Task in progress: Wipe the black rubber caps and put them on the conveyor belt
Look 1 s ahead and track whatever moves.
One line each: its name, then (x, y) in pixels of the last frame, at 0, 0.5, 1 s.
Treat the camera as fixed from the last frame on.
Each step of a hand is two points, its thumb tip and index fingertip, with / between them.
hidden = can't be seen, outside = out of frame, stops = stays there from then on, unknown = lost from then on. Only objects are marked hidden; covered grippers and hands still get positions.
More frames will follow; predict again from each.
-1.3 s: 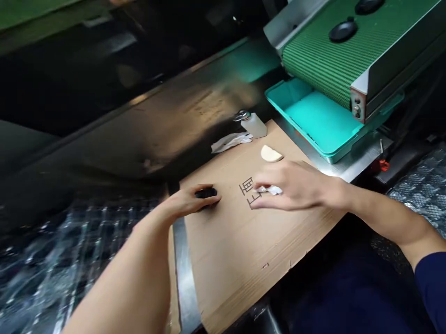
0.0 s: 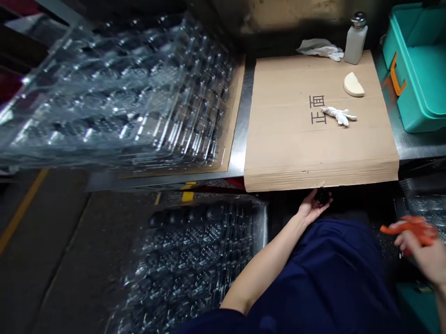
orange-handled screwdriver: (410, 229) (354, 232) (351, 227)
left hand: (318, 188)/(326, 190) (330, 196)/(327, 189) (318, 188)/(326, 190)
right hand: (402, 226)/(399, 220) (353, 237)/(361, 244) (351, 234)/(359, 241)

